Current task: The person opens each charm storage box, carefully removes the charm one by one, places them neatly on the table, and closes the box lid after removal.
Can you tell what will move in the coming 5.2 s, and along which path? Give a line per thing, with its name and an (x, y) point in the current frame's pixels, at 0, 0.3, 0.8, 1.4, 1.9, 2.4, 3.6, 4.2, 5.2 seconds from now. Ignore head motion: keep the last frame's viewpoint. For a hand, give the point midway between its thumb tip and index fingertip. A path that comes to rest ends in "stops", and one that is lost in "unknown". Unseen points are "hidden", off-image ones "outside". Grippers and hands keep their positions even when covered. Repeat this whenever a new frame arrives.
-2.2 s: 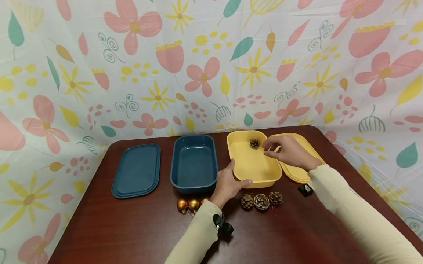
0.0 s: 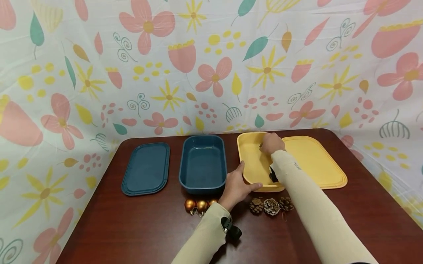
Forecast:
brown pine cone: (262, 147) (262, 148) (262, 144) (264, 140) (265, 143) (276, 157) (305, 200) (302, 201) (299, 200)
right hand: (271, 147) (269, 149) (267, 148) (268, 143) (269, 145) (281, 159) (312, 202) stops

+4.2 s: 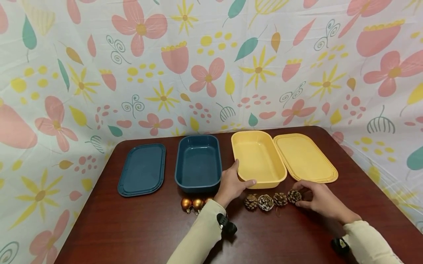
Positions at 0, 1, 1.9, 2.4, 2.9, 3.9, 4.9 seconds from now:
left hand: (253, 169) (253, 168) (253, 168) (250, 164) (228, 160) (129, 157) (126, 165)
right hand: (300, 197) (302, 196) (305, 188) (283, 171) (244, 160) (193, 166) (159, 169)

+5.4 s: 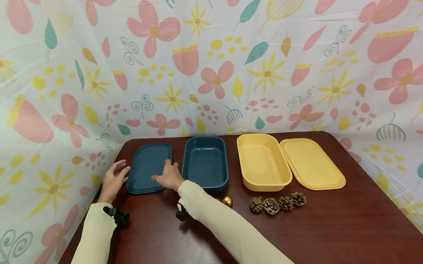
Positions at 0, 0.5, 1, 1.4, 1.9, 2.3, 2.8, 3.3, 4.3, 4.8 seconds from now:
blue plastic box lid: (149, 168) (149, 168) (147, 167) (145, 163) (147, 155) (151, 151) (158, 148) (167, 146) (179, 141) (181, 135)
left hand: (133, 163) (135, 169) (135, 172) (132, 168) (131, 160) (134, 155) (139, 151) (144, 149) (158, 140) (167, 139)
right hand: (165, 169) (164, 170) (163, 167) (166, 162) (172, 156) (179, 154) (187, 152) (201, 149) (217, 140) (217, 141)

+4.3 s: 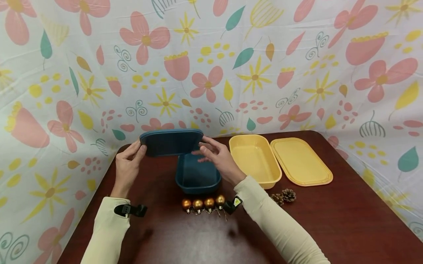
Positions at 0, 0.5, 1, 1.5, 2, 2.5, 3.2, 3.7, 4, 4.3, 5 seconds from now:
blue plastic box lid: (171, 142) (172, 136) (184, 149) (196, 157) (198, 161) (198, 162) stops
left hand: (151, 142) (159, 141) (171, 144) (185, 150) (188, 153) (189, 155) (187, 155) (202, 146) (221, 144) (249, 149) (305, 156)
right hand: (207, 140) (207, 141) (210, 150) (215, 161) (216, 167) (217, 170) (217, 169) (231, 161) (247, 157) (266, 150) (308, 145)

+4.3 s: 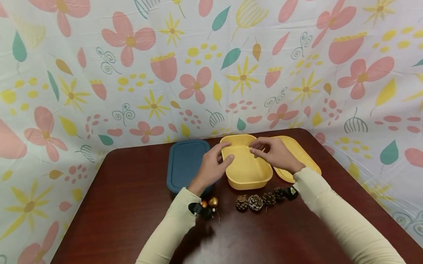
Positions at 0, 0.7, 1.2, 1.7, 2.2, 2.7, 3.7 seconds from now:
yellow plastic box lid: (291, 158) (291, 158) (291, 158) (291, 158) (292, 159) (300, 159) (302, 142)
left hand: (239, 149) (294, 154) (301, 156) (295, 161) (295, 158) (298, 156) (303, 139)
right hand: (256, 150) (296, 143) (307, 149) (308, 155) (311, 155) (319, 152) (331, 141)

